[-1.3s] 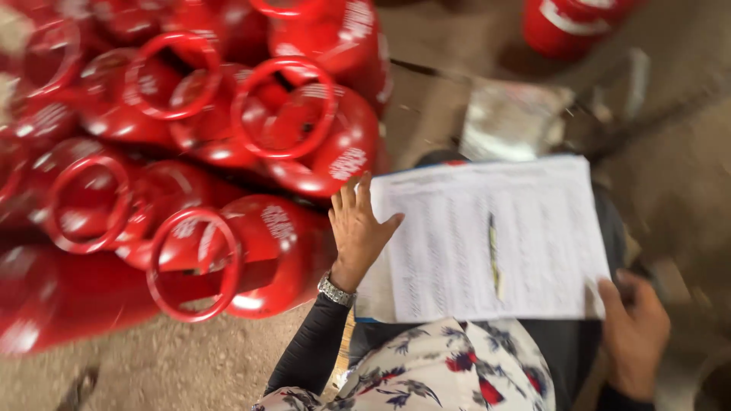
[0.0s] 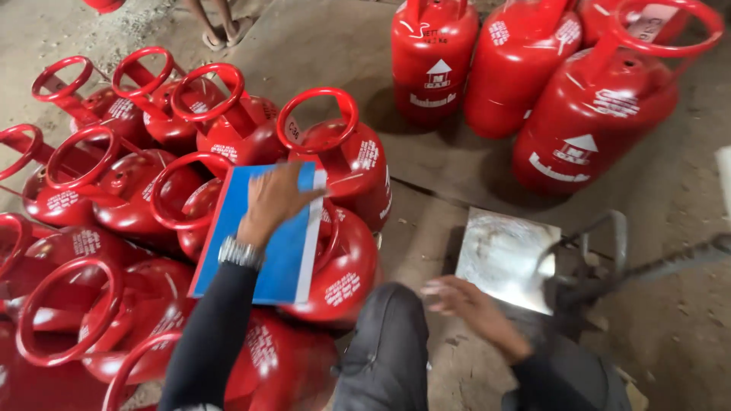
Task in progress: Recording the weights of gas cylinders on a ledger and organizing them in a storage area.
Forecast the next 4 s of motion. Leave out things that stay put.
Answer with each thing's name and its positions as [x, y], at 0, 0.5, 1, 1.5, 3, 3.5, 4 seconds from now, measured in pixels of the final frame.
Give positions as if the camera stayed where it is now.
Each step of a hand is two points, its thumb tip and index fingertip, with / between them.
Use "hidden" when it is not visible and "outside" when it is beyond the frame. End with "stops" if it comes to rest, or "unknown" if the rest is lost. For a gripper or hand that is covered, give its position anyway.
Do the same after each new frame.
ledger with blue cover: [260, 234] [250, 224] [250, 224] [250, 224] hidden hidden hidden
red gas cylinder: [432, 59] [432, 59] [432, 59] [415, 33] [427, 14] outside hidden
red gas cylinder: [516, 63] [516, 63] [516, 63] [516, 63] [516, 63] [516, 63] [477, 117]
left hand: [328, 193]/[307, 163] [351, 98]/[319, 87] [357, 81]/[331, 81] [358, 79]/[330, 82] unknown
right hand: [436, 290]/[423, 282] [463, 226]/[461, 226] outside outside outside [454, 15]/[463, 16] [473, 60]/[493, 58]

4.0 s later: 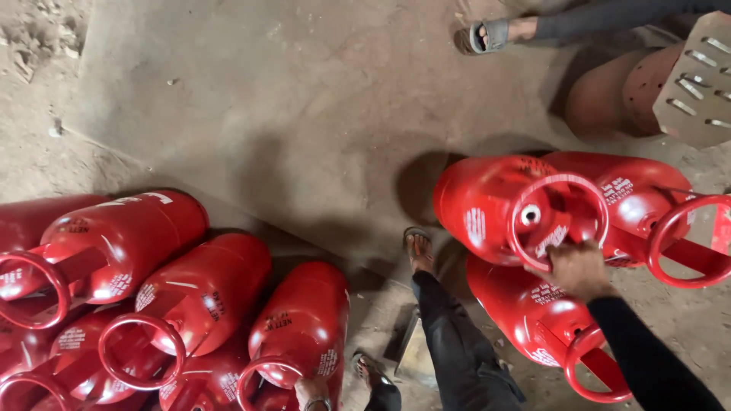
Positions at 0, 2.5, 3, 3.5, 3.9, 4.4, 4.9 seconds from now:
red gas cylinder: [505, 210] hidden [448, 58] [448, 58] hidden hidden hidden
red gas cylinder: [537, 316] [537, 316] [537, 316] [537, 316] [553, 262] [536, 271] [468, 225]

